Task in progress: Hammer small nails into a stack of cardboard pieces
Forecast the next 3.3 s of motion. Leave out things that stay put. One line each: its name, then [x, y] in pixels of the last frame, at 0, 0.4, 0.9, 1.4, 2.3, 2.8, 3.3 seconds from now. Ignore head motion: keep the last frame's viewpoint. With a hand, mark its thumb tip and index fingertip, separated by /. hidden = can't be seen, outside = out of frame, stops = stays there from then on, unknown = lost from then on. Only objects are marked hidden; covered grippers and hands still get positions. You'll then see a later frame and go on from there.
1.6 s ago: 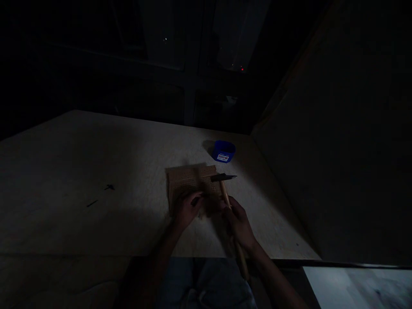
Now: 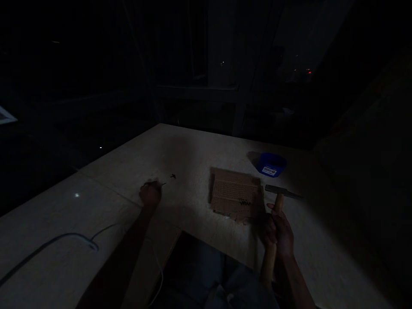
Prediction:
small dark nail: [160, 184] [175, 180] [229, 191] [243, 199] stops
left hand: [160, 186]/[158, 183] [176, 181]/[177, 183] [227, 190]/[227, 190] [238, 200]/[241, 200] [239, 202]/[242, 201] [239, 203]/[241, 202] [239, 202]/[239, 195]
right hand: [272, 211]/[269, 205] [271, 209]/[268, 205] [270, 208]/[267, 205] [264, 208]/[261, 205] stops

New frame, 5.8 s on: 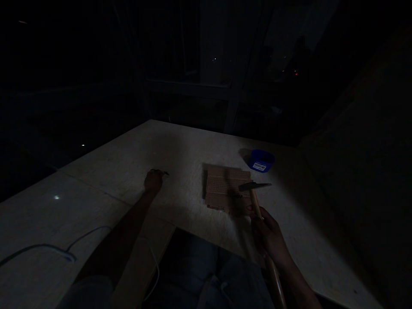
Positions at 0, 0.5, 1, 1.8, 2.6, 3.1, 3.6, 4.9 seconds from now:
wooden-handled hammer: [263, 232] [264, 235] [263, 236] [264, 236] [263, 235] [259, 225] [255, 228] [266, 237]
small dark nail: [162, 173] [190, 176] [228, 190] [231, 194] stops
left hand: [161, 175]/[164, 176] [192, 178]/[190, 172] [231, 192]/[228, 191] [230, 193]/[232, 193] [229, 195]/[232, 191] [227, 197]/[231, 190] [227, 198]/[229, 189] [208, 184]/[209, 174]
right hand: [252, 214]/[248, 207] [252, 214]/[248, 208] [253, 217]/[249, 210] [255, 217]/[250, 210] [253, 216]/[248, 208] [248, 213]/[241, 202] [243, 215]/[235, 203] [256, 219]/[251, 211]

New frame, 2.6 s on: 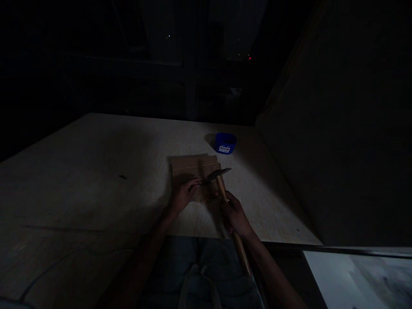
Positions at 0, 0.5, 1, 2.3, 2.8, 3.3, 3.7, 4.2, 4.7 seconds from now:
wooden-handled hammer: [230, 215] [224, 208] [223, 211] [233, 216] [234, 219] [231, 220] [230, 220] [231, 221] [231, 228]
small dark nail: hidden hidden hidden hidden [120, 179] [114, 182] [113, 184] [111, 182] [170, 183]
left hand: [197, 185]/[201, 180] [196, 187]/[200, 179] [197, 188]/[198, 179] [173, 180]/[171, 169] [119, 179]/[119, 177] [115, 182]/[119, 183] [112, 185]/[118, 185] [111, 183]/[118, 182] [170, 181]/[170, 180]
right hand: [219, 200]/[215, 194] [214, 200]/[206, 191] [211, 202]/[202, 193] [223, 203]/[219, 195] [223, 207]/[221, 199] [220, 209]/[219, 201] stops

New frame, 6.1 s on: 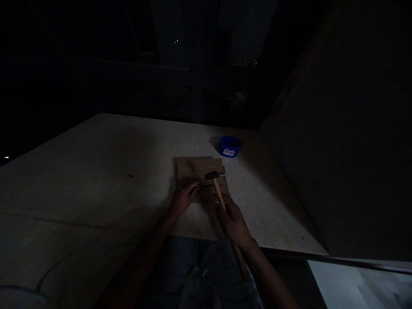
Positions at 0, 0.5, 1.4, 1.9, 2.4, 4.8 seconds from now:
wooden-handled hammer: [227, 219] [219, 216] [224, 211] [227, 209] [233, 216] [228, 213]
small dark nail: [130, 176] [130, 176] [130, 176] [130, 176] [138, 175] [199, 184]
left hand: [197, 188]/[201, 184] [198, 189]/[199, 181] [203, 188]/[204, 182] [202, 187]/[205, 181] [141, 181]/[143, 174] [197, 185]/[198, 178]
right hand: [218, 206]/[211, 195] [210, 205]/[202, 194] unknown

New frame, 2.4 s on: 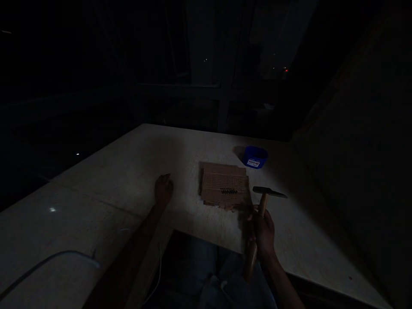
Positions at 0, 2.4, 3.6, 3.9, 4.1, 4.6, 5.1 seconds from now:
wooden-handled hammer: [257, 228] [252, 223] [240, 216] [252, 216] [257, 212] [255, 219] [282, 252]
small dark nail: [169, 176] [221, 190] [220, 189] [223, 190] [223, 189] [221, 190] hidden
left hand: [171, 181]/[173, 176] [220, 192]/[221, 185] [219, 193]/[222, 188] [224, 194]/[226, 187] [226, 194]/[228, 189] [225, 193]/[226, 189] [219, 194]/[213, 170]
right hand: [256, 210]/[255, 208] [245, 207]/[239, 204] [232, 209]/[225, 202] [244, 201]/[242, 199] [250, 193]/[250, 197] [249, 201]/[248, 202] [280, 227]/[277, 224]

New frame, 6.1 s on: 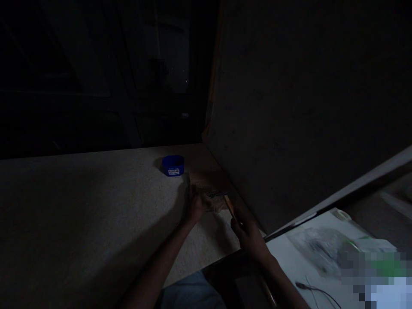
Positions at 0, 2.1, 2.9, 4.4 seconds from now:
wooden-handled hammer: [243, 234] [188, 212] [192, 212] [192, 212]
left hand: [209, 201]/[199, 184] [191, 245]/[188, 236] [195, 299]/[195, 294] [193, 298]/outside
right hand: [232, 221]/[227, 215] [181, 226]/[179, 214] [203, 289]/[198, 292] [222, 294]/[220, 299]

